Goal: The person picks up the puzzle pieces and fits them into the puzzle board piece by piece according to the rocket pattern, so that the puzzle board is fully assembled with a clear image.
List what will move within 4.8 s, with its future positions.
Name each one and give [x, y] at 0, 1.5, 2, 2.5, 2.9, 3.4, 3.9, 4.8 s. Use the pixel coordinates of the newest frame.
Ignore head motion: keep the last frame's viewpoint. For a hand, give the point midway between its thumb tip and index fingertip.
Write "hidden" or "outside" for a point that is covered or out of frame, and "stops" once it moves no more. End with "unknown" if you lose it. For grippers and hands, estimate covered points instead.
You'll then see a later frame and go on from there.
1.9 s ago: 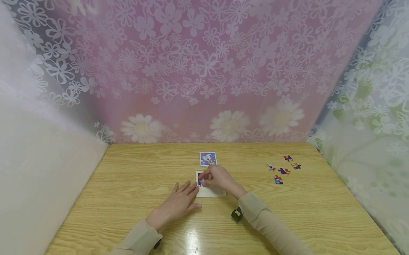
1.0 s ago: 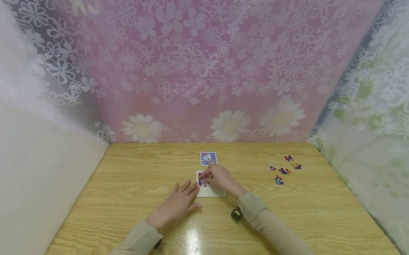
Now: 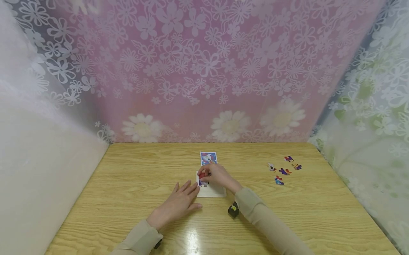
white jigsaw piece with black spot: [272, 168] [272, 168] [272, 168] [272, 168] [272, 168] [271, 166] [270, 165] [247, 163]
right hand: [204, 177] [223, 164] [245, 156] [266, 150] [271, 156] [272, 165] [271, 165] [251, 158]

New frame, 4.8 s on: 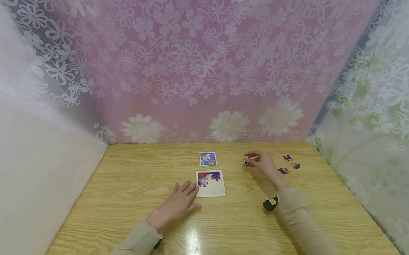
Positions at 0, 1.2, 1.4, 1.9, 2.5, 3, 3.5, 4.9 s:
white jigsaw piece with black spot: [246, 163] [209, 181] stops
right hand: [250, 157] [213, 178] [212, 179] [212, 180] [212, 180] [211, 178] [210, 178] [267, 146]

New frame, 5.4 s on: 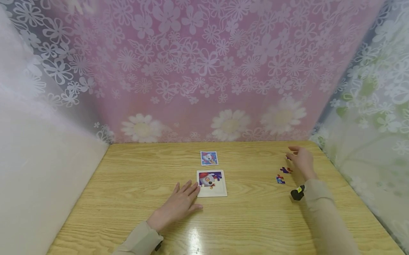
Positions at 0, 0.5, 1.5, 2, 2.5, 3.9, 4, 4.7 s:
purple and red jigsaw piece: hidden [290, 156] [271, 153] [257, 152] [241, 158] [218, 181] stops
right hand: [291, 150] [291, 154] [278, 150] [264, 150] [248, 156] [222, 179] [222, 179] [222, 174]

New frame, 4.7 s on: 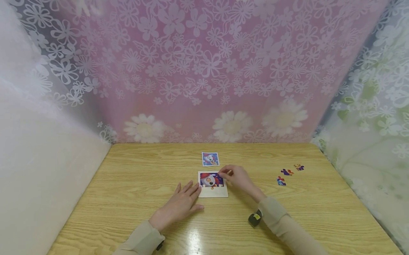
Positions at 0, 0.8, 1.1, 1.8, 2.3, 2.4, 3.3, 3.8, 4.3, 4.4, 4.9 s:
blue corner jigsaw piece: [281, 181] [281, 181] [281, 181] [281, 182] [278, 180] [276, 179] [254, 172] [237, 172] [219, 180] [215, 183] [206, 190]
right hand: [223, 175] [254, 165] [270, 165] [282, 180] [281, 176] [280, 174] [257, 167] [241, 167] [223, 175] [219, 177] [209, 185]

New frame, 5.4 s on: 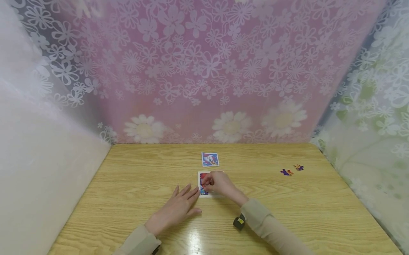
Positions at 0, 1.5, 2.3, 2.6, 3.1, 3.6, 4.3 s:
purple jigsaw piece with orange stripe: [286, 172] [286, 172] [286, 172] [286, 172] [285, 171] [284, 172] [269, 168]
right hand: [207, 186] [233, 167] [280, 160] [288, 164] [289, 171] [289, 170] [275, 164]

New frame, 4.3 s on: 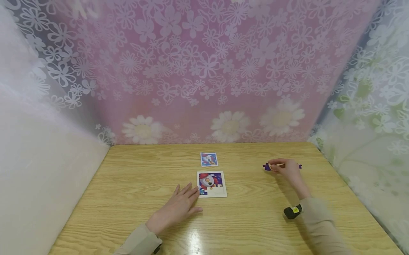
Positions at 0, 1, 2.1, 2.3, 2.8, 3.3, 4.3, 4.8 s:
purple jigsaw piece with orange stripe: [268, 167] [235, 171] [211, 189] stops
right hand: [274, 163] [241, 168] [216, 186] [215, 187] [214, 188] [217, 178] [259, 155] [284, 152]

